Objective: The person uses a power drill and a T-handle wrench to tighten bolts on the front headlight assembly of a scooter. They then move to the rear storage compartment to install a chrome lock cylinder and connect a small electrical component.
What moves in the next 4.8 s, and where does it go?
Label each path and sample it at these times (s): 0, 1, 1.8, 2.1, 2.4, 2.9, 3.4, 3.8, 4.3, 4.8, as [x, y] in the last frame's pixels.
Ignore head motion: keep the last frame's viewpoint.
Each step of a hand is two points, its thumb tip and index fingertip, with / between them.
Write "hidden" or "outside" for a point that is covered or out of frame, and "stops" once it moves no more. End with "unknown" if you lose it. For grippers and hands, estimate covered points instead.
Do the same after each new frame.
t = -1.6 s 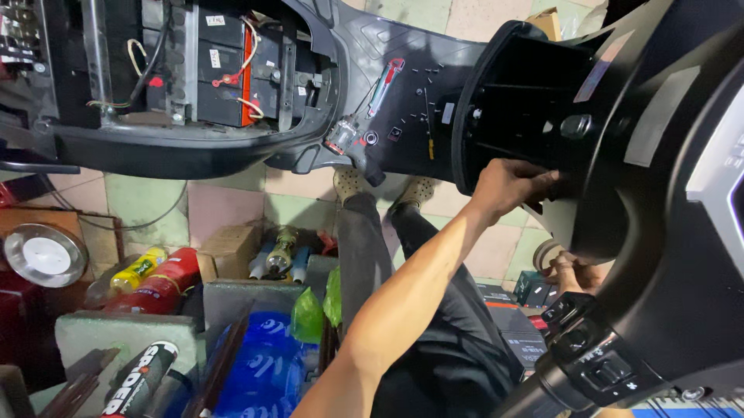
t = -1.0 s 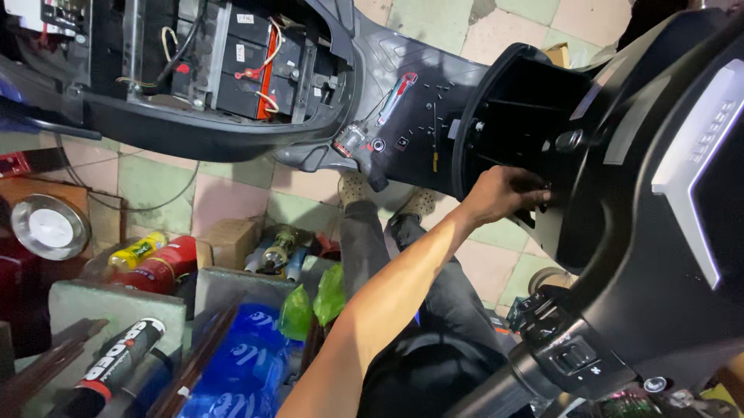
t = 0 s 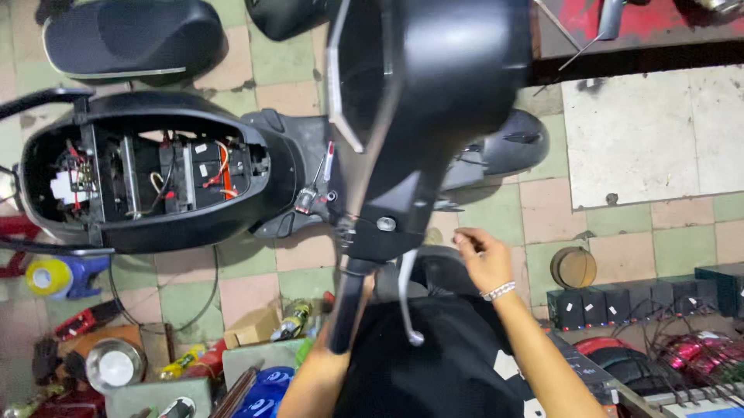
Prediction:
chrome and black lock cylinder: hidden hidden outside outside outside outside outside [268, 1] [325, 87] [370, 156]
small black lock retaining cap: hidden hidden hidden hidden hidden outside outside [317, 10] hidden hidden
black hinged glovebox door: [362, 140] [362, 140] [362, 140] [362, 140] [362, 140] [362, 140] [362, 140] [362, 140] [362, 140] [379, 170]
left hand: [378, 243]/[380, 244] [620, 116]/[630, 121] [581, 52]/[582, 56] [591, 32]/[594, 34] outside outside outside [319, 18]/[318, 16] [351, 62]/[350, 69] [365, 149]/[371, 165]
right hand: [458, 241]/[458, 234] [622, 150]/[610, 152] [565, 12]/outside outside outside outside outside outside/[272, 4] [298, 97]/[303, 99] [355, 152]/[358, 144]

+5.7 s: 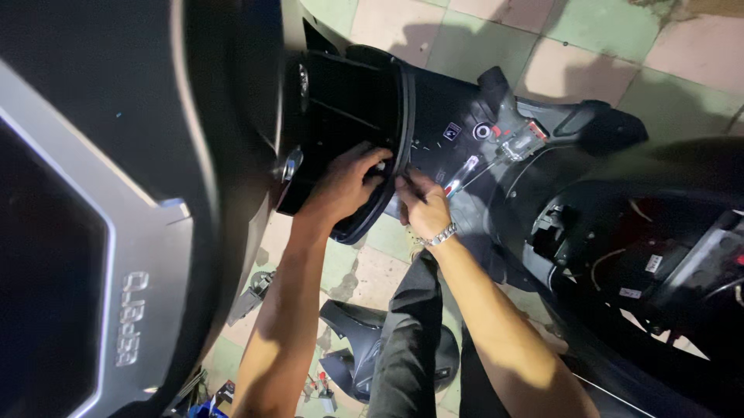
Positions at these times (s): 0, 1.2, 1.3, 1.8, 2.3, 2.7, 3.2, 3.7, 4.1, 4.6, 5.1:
left hand: [379, 179]/[387, 155] [380, 157]/[371, 149] [380, 154]/[372, 156] [381, 168]/[369, 160] [382, 173]/[378, 154] [383, 171]/[382, 152] [384, 173]/[375, 155] [387, 168]/[379, 158] [389, 167]/[377, 158] [379, 152]/[372, 166] [381, 165]/[374, 157]

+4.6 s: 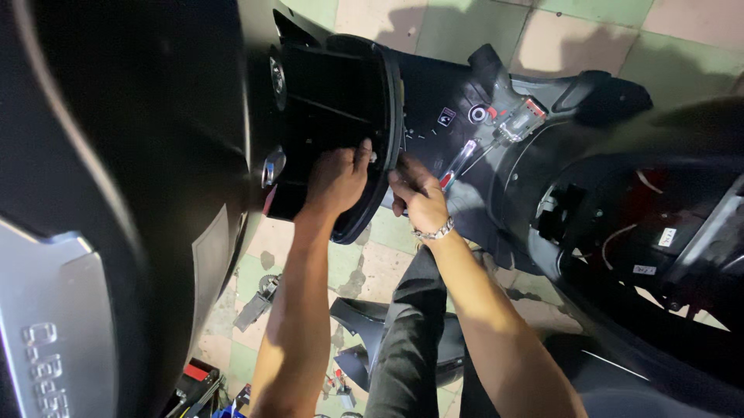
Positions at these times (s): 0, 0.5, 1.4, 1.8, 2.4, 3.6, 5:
left hand: [370, 143]/[365, 159] [372, 157]/[365, 148] [371, 159]/[369, 148] [370, 168]/[369, 146] [376, 171]/[372, 142] [377, 165]/[370, 148] [375, 154]/[369, 154]

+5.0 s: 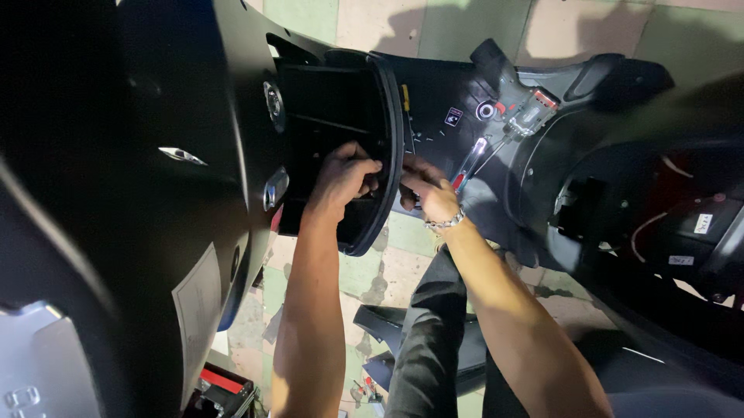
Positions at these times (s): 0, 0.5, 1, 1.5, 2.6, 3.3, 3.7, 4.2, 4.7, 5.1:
chrome and black lock cylinder: hidden hidden [407, 188] hidden [648, 393] outside outside outside outside outside
small black lock retaining cap: hidden hidden [367, 172] hidden [599, 378] hidden hidden hidden hidden outside
left hand: [380, 165]/[373, 165] [385, 168]/[378, 167] [382, 173]/[377, 159] [454, 220]/[459, 210] [657, 414]/[681, 384] outside outside outside outside outside
right hand: [401, 173]/[393, 162] [401, 173]/[391, 161] [425, 161]/[415, 160] [490, 190]/[478, 200] outside/[672, 400] outside outside outside outside outside

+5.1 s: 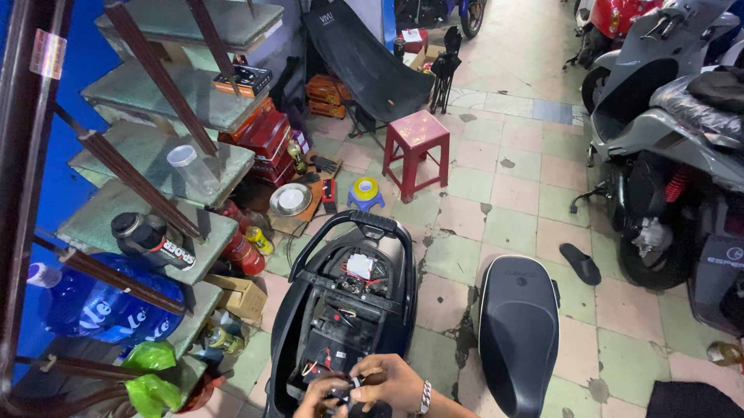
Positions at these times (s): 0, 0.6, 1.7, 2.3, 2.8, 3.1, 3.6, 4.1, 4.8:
chrome and black lock cylinder: [357, 381] [353, 381] [347, 395] [342, 396] [339, 397] [339, 395] [334, 391] [329, 374] [325, 381]
small black lock retaining cap: [338, 396] hidden [337, 404] [332, 401] [329, 403] [330, 400] [327, 397] [307, 404] outside
left hand: [342, 395]/[336, 381] [341, 389]/[342, 383] [350, 407]/[342, 381] [346, 406]/[339, 385] [344, 406]/[335, 387] [342, 403]/[333, 382] [338, 399]/[328, 378] [330, 388]/[319, 368] [323, 399]/[315, 376]
right hand: [355, 393]/[351, 379] [351, 393]/[352, 379] [349, 385]/[351, 389] [352, 388]/[348, 383] [345, 385]/[345, 398] [344, 385]/[343, 393] [345, 383]/[337, 379] [341, 380]/[332, 367] [335, 366]/[327, 370]

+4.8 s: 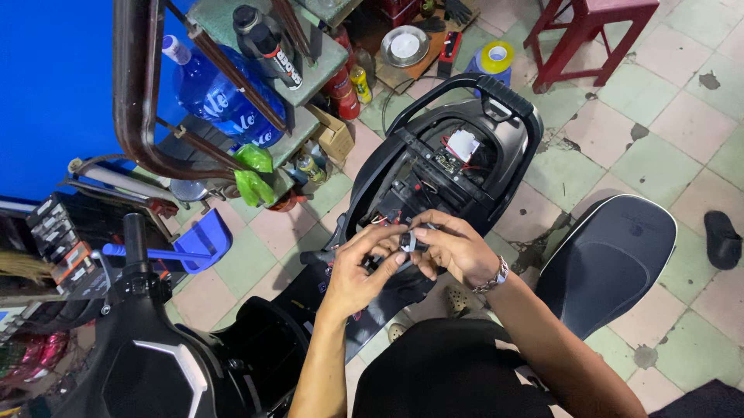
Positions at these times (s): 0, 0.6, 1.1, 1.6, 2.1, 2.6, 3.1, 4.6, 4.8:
chrome and black lock cylinder: [409, 240] [408, 248] [400, 241] [410, 241] [356, 290] [311, 333] [315, 338] hidden hidden
small black lock retaining cap: [374, 262] [369, 269] [376, 266] [383, 263] [334, 330] [307, 367] [307, 352] [285, 348] [286, 344]
left hand: [403, 256]/[403, 232] [399, 261]/[396, 239] [392, 251]/[386, 235] [403, 261]/[388, 233] [331, 314]/[338, 311] [307, 364]/[309, 360] [306, 352]/[309, 348] [288, 335]/[292, 342] [289, 333]/[291, 340]
right hand: [421, 231]/[412, 231] [417, 238]/[409, 246] [404, 233]/[396, 246] [431, 225]/[428, 246] [356, 283]/[354, 279] [318, 324]/[315, 323] [320, 323]/[317, 327] [302, 334]/[306, 334] [306, 333]/[311, 335]

